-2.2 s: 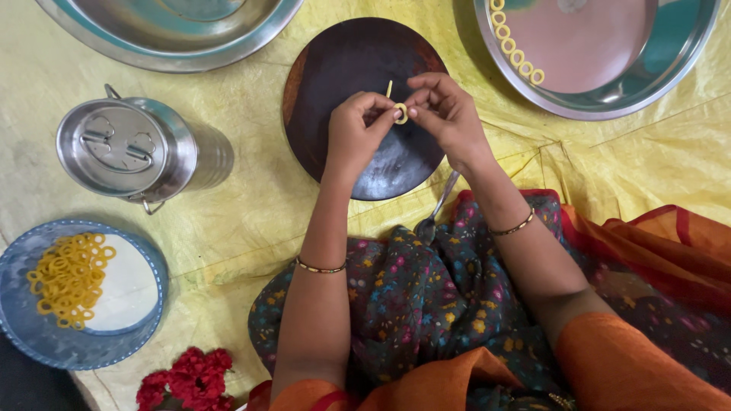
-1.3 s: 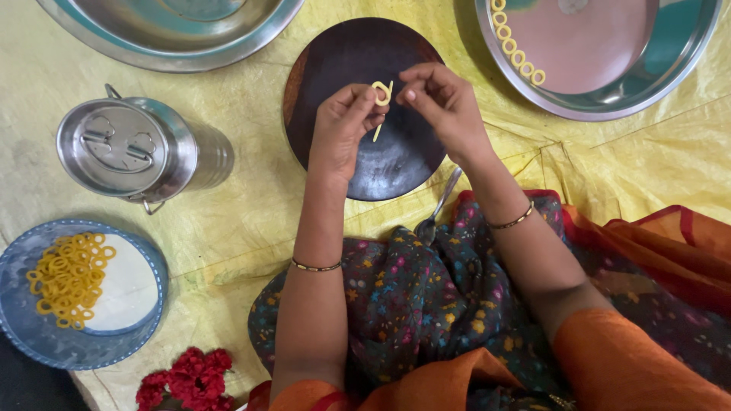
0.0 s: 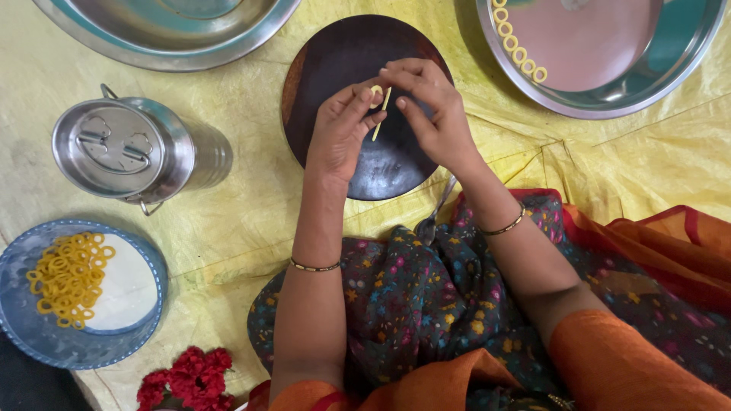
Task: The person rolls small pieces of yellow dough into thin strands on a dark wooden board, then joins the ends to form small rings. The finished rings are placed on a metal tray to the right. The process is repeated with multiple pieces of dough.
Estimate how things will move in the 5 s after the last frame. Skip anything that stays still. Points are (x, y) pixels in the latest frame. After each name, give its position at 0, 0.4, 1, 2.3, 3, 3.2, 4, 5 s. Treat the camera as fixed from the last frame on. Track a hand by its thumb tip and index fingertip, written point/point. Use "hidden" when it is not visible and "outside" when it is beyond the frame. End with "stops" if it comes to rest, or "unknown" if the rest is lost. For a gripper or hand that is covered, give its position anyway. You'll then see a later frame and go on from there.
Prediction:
small yellow dough ring: (376, 95) (374, 91) (375, 86) (571, 63) (559, 77) stops
yellow dough strand / ring: (382, 113) (382, 113) (382, 113) (382, 113) (382, 113) (382, 113) (387, 112) (404, 93)
left hand: (365, 93)/(378, 88) (362, 90)/(378, 84) (369, 90)/(378, 81) (395, 101)/(396, 89) (391, 99)/(391, 100) (383, 98)/(381, 98) (375, 99)/(373, 100) (386, 98)/(402, 106)
right hand: (401, 105)/(383, 78) (407, 97)/(398, 80) (407, 95)/(400, 83) (573, 64)/(576, 58) (569, 80)/(562, 72) (574, 68)/(572, 56) (408, 87)/(405, 82) (430, 76)/(421, 67)

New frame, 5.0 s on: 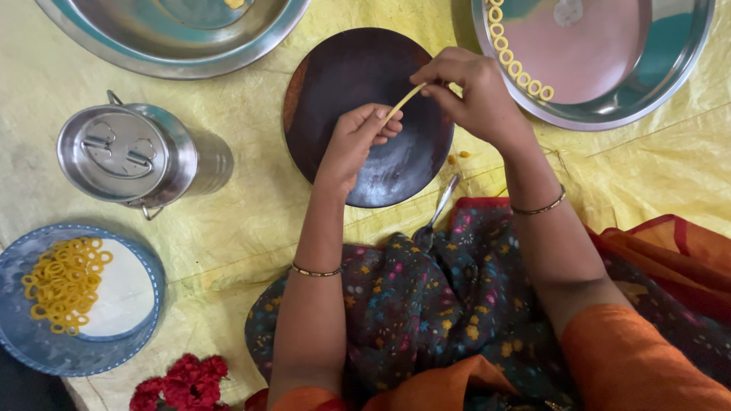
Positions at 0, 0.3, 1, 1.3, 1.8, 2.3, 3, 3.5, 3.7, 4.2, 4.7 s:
yellow dough strand / ring: (401, 104) (404, 99) (395, 109) (399, 110) (394, 120) (396, 117) (392, 120) (394, 114) (393, 119) (381, 106) (370, 104)
left hand: (383, 110)/(399, 117) (389, 115)/(394, 117) (390, 113)/(393, 111) (392, 117)/(394, 113) (385, 116)/(392, 121) (382, 116)/(384, 116) (391, 119)/(389, 110) (391, 118)/(393, 121) (382, 112)/(391, 120) (370, 104)/(378, 105) (363, 100)/(375, 90)
right hand: (426, 88)/(418, 79) (429, 91)/(426, 82) (400, 116)/(401, 73) (402, 114)/(407, 71) (402, 121)/(392, 104) (399, 122)/(396, 112) (400, 115)/(395, 88) (401, 113)/(398, 82) (396, 113)/(391, 84) (415, 105)/(412, 82) (408, 125)/(406, 115)

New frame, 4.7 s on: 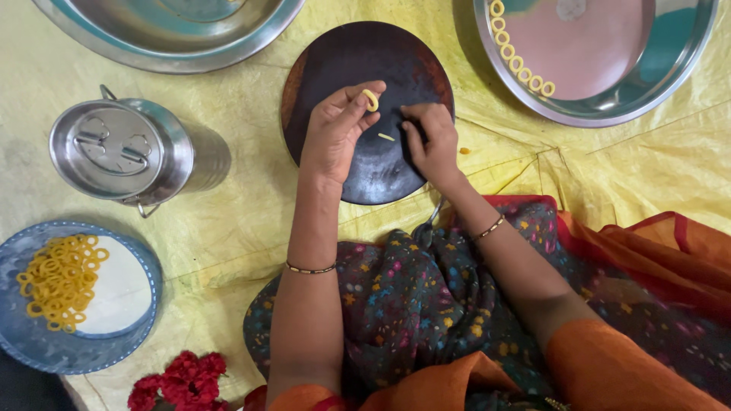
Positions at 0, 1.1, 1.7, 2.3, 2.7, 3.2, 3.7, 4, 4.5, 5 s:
yellow dough strand / ring: (370, 100) (367, 100) (365, 86) (394, 101) (398, 94) (449, 83) (563, 93) (560, 96) stops
left hand: (364, 97)/(375, 86) (356, 92)/(364, 97) (370, 105)/(366, 83) (391, 107)/(392, 100) (388, 118)/(397, 94) (375, 106)/(383, 97) (380, 105)/(383, 102) stops
right hand: (408, 123)/(407, 113) (402, 125)/(399, 118) (399, 116)/(398, 107) (416, 100)/(413, 83) (403, 102)/(403, 93) (462, 82)/(461, 77) (569, 90)/(573, 87) (566, 93)/(565, 89) stops

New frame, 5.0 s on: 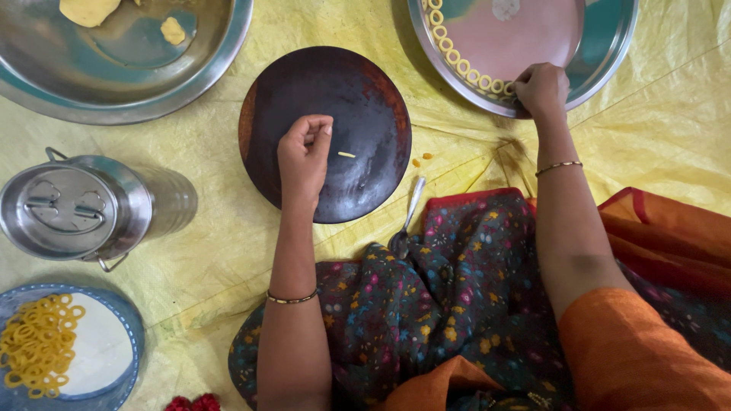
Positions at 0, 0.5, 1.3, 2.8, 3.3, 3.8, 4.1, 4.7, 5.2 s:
yellow dough strand / ring: (508, 88) (508, 87) (444, 83) stops
tiny yellow dough scrap: (346, 154) (346, 154) (346, 154) (335, 144) hidden hidden hidden hidden hidden
small yellow dough piece: (172, 31) (172, 31) (172, 31) (172, 31) (172, 31) (257, 90) (323, 136) hidden hidden
left hand: (330, 125)/(333, 120) (329, 126)/(332, 121) (322, 124)/(324, 120) (301, 128)/(303, 123) (281, 129)/(285, 120) (275, 123)/(278, 114) (281, 122)/(282, 115) (279, 127)/(282, 123) (292, 117)/(296, 115)
right hand: (515, 84)/(519, 82) (518, 84)/(519, 80) (448, 101)/(451, 83) (335, 143)/(333, 140) unknown

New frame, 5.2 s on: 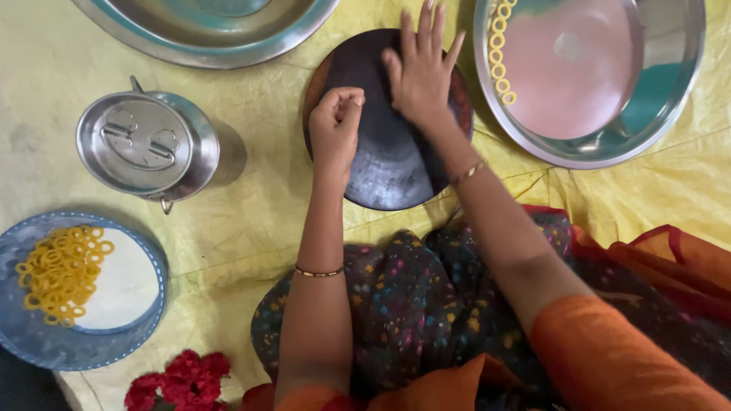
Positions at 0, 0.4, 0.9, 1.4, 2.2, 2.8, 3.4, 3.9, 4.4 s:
small yellow dough piece: hidden hidden (390, 95) (432, 159) (416, 165) (424, 123) (423, 119) (419, 144) (411, 148)
left hand: (360, 98)/(363, 97) (357, 96)/(360, 95) (347, 102)/(350, 99) (337, 99)/(343, 98) (299, 95)/(311, 89) (288, 89)/(297, 83) (297, 93)/(306, 88) (302, 88)/(309, 84) (380, 116)/(376, 100)
right hand: (384, 57)/(407, 14) (367, 184)/(388, 132) (373, 46)/outside (360, 170)/(381, 118) (349, 190)/(368, 136) (334, 128)/(345, 64) (332, 94)/(359, 36) (337, 167)/(343, 109) (428, 151)/(432, 141)

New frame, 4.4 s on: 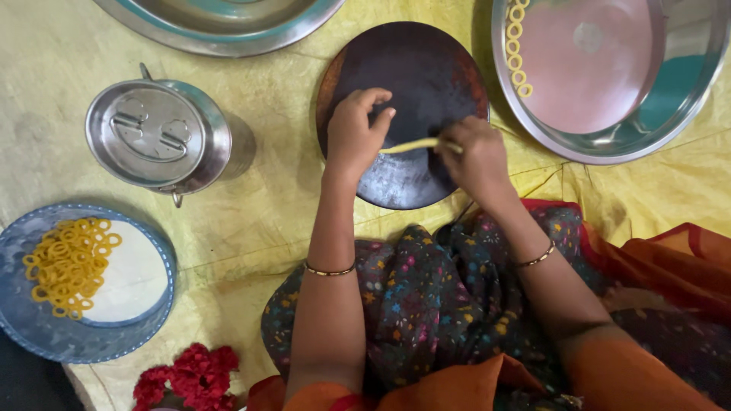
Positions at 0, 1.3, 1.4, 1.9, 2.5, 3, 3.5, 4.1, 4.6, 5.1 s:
small yellow dough piece: (423, 143) (412, 58) (400, 69) (413, 127) (436, 120) (434, 130) (429, 140) (410, 99) (413, 161) (409, 108)
left hand: (393, 109)/(388, 93) (363, 85)/(363, 77) (364, 86)/(363, 78) (358, 85)/(359, 75) (348, 80)/(350, 71) (334, 73)/(337, 66) (328, 68)/(332, 63) (323, 70)/(327, 66) (313, 66)/(325, 59) (314, 66)/(331, 64)
right hand: (440, 145)/(444, 136) (407, 17)/outside (391, 43)/outside (368, 146)/(393, 92) (361, 160)/(367, 92) (352, 110)/(382, 57) (347, 161)/(360, 99) (341, 45)/outside (337, 195)/(347, 134) (369, 68)/(394, 16)

